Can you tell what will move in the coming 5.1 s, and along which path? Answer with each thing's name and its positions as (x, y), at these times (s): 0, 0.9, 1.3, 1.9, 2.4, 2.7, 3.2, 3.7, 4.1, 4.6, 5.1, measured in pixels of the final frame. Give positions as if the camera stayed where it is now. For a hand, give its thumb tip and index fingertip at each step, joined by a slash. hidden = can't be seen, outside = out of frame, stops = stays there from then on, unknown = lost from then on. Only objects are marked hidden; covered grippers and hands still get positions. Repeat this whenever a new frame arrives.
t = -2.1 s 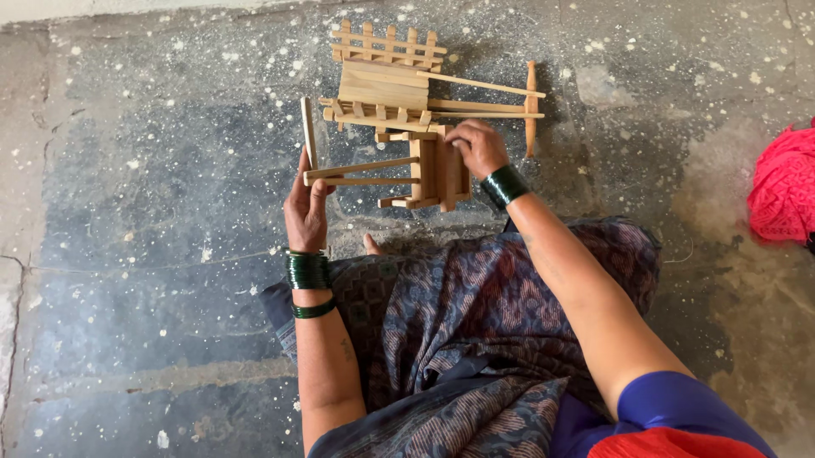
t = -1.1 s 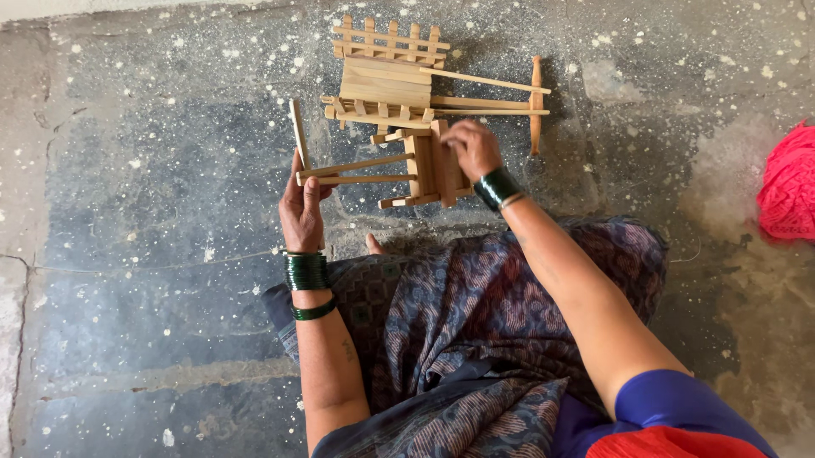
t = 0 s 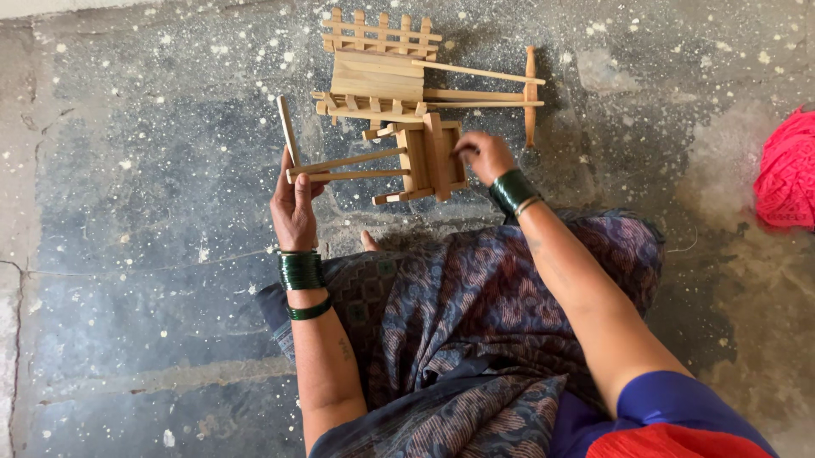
wooden toy bullock cart with ladder-like side rails: (407, 162) (410, 162) (422, 160) (435, 131) (452, 138) (457, 134) (459, 156) (453, 159) (451, 165) (434, 175) (450, 178)
left hand: (302, 174)/(285, 148) (307, 175)/(291, 147) (326, 172)/(310, 140) (420, 117)/(395, 82) (433, 91)/(419, 55) (443, 84)/(434, 54) (440, 102)/(437, 77) (423, 91)/(423, 80) (428, 101)/(430, 91) (413, 121)/(409, 100) (440, 155)/(449, 136)
right hand: (459, 154)/(455, 153) (467, 137)/(455, 130) (471, 160)/(465, 156) (447, 144)/(446, 138) (465, 139)/(463, 133) (465, 132)/(465, 130) (473, 123)/(469, 118) (465, 130)/(463, 127) (474, 156)/(472, 156) (447, 178)/(443, 176) (442, 197)/(438, 191)

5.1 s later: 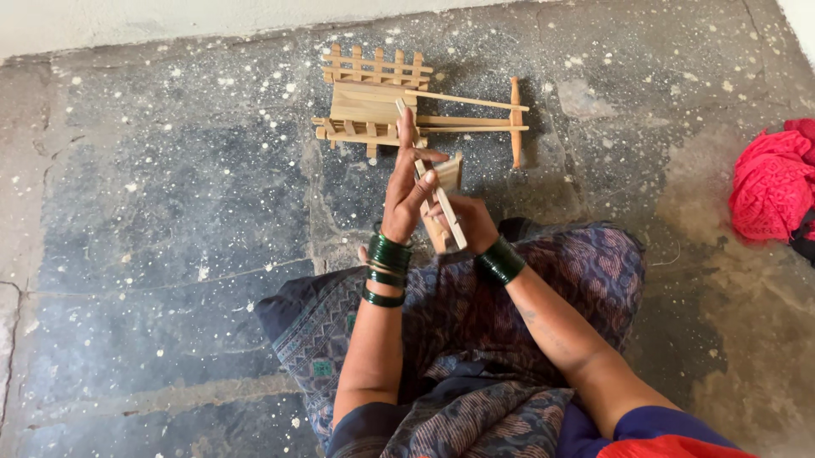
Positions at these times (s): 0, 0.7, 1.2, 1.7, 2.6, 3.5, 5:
wooden toy bullock cart with ladder-like side rails: (443, 197) (427, 186) (442, 182) (431, 201) (427, 204) (425, 203) (439, 187)
small piece of sandpaper: hidden hidden (380, 200) (386, 134) (388, 143) (394, 143) (384, 203)
left hand: (433, 174)/(441, 157) (389, 183)/(356, 138) (376, 187)/(354, 142) (383, 191)/(372, 143) (379, 195)/(371, 148) (380, 192)/(372, 148) (374, 186)/(369, 149)
right hand: (436, 217)/(432, 211) (432, 203)/(424, 206) (386, 197)/(386, 197) (394, 132)/(394, 131) (398, 142)/(396, 144) (403, 147)/(401, 147) (390, 204)/(390, 204)

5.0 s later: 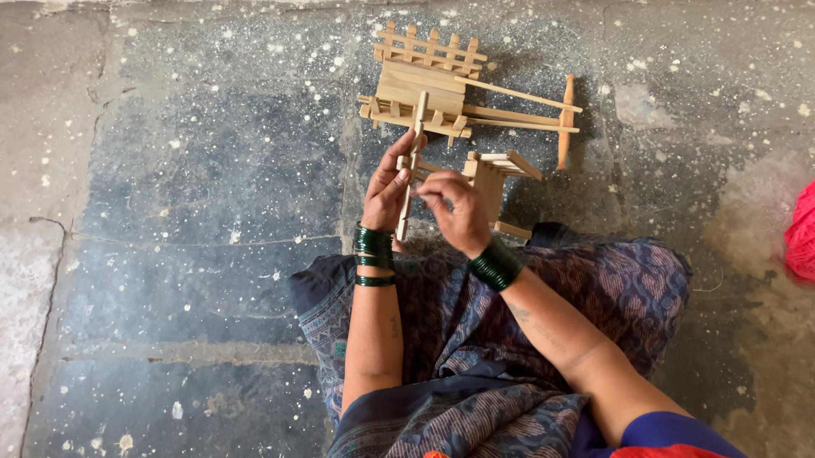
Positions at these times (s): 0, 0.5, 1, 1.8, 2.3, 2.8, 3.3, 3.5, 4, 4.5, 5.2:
small piece of sandpaper: (416, 190) (411, 188) (409, 188) (409, 221) (437, 222) (438, 184) (439, 186) (432, 176) (427, 173) (431, 176) hidden
right hand: (422, 191)/(422, 192) (419, 189)/(419, 186) (420, 191)/(420, 188) (414, 221)/(414, 217) (437, 212)/(438, 212) (441, 186)/(442, 183) (445, 189)/(446, 185) (439, 178)/(439, 178) (437, 177)/(431, 175) (436, 181)/(434, 182) (464, 206)/(462, 209)

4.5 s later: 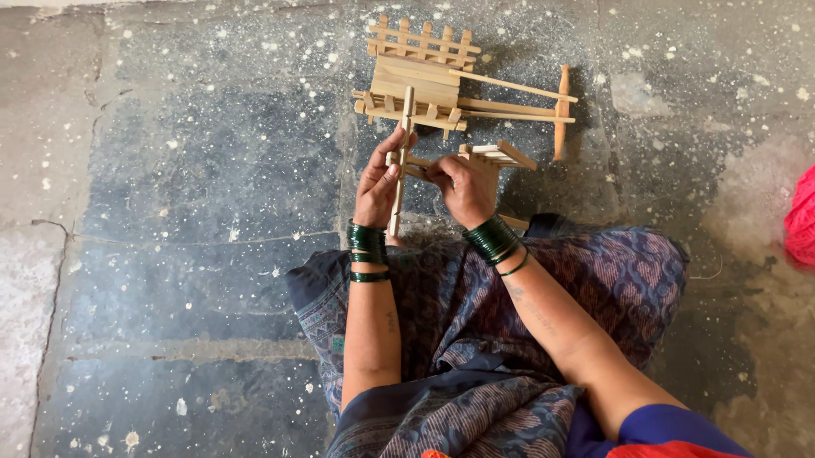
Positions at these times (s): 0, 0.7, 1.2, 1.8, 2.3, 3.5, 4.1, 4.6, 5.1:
wooden toy bullock cart with ladder-like side rails: (469, 160) (464, 174) (466, 178) (448, 163) (437, 178) (433, 164) stops
small piece of sandpaper: (428, 170) hidden hidden hidden hidden hidden hidden (498, 153) (463, 143)
left hand: (400, 167)/(399, 131) (403, 169)/(405, 137) (405, 165)/(408, 134) (418, 161)/(378, 122) (406, 161)/(341, 146) (424, 158)/(425, 156) (434, 168)/(438, 164) (415, 160)/(424, 158) (414, 161)/(422, 159)
right hand: (433, 175)/(431, 176) (462, 199)/(461, 203) (462, 213)/(456, 220) (488, 188)/(477, 194) (479, 172)/(474, 170) (462, 145)/(454, 133) (459, 136)/(452, 125) (493, 152)/(496, 146) (455, 134)/(458, 134)

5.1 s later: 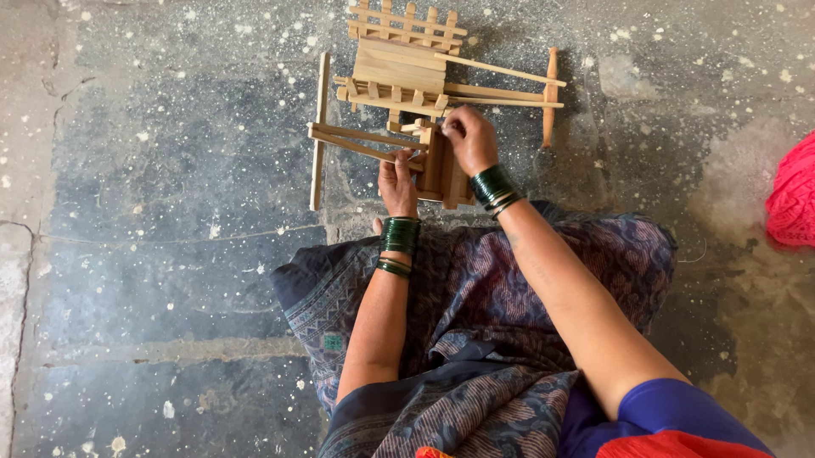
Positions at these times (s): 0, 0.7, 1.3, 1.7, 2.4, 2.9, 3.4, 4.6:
small piece of sandpaper: (451, 130) hidden hidden hidden hidden hidden hidden (482, 166)
left hand: (401, 150)/(409, 148) (396, 151)/(404, 148) (380, 147)/(387, 146) (373, 149)/(382, 148) (393, 145)/(381, 132) (392, 161)/(368, 153) (404, 161)/(353, 169) (462, 179)/(422, 152)
right hand: (442, 121)/(445, 120) (450, 168)/(446, 163) (465, 162)/(459, 151) (460, 178)/(456, 177) (489, 153)/(489, 135) (481, 160)/(481, 145) (481, 166)/(476, 149) (483, 162)/(484, 160)

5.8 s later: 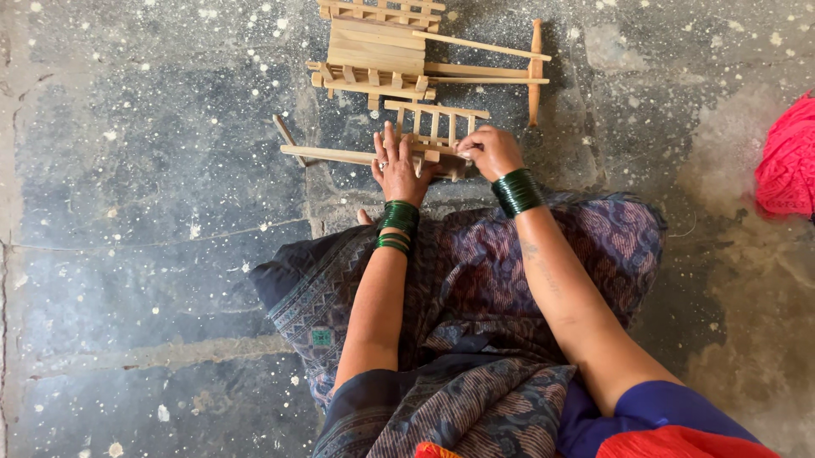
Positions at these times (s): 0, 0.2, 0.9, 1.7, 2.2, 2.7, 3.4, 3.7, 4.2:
small piece of sandpaper: (463, 154) (443, 150) (424, 150) (437, 142) (473, 149) (470, 142) (467, 149) (494, 122) (489, 146)
left hand: (437, 166)/(410, 133) (434, 166)/(410, 133) (432, 163)/(411, 134) (428, 164)/(408, 133) (432, 164)/(408, 122) (433, 163)/(414, 126) (435, 162)/(412, 131) (433, 164)/(413, 131) (425, 175)/(433, 154)
right hand: (465, 151)/(460, 151) (444, 148)/(440, 148) (431, 154)/(430, 153) (437, 138)/(437, 137) (472, 146)/(471, 145) (466, 138)/(466, 139) (468, 141)/(467, 142) (495, 115)/(493, 112) (485, 147)/(483, 144)

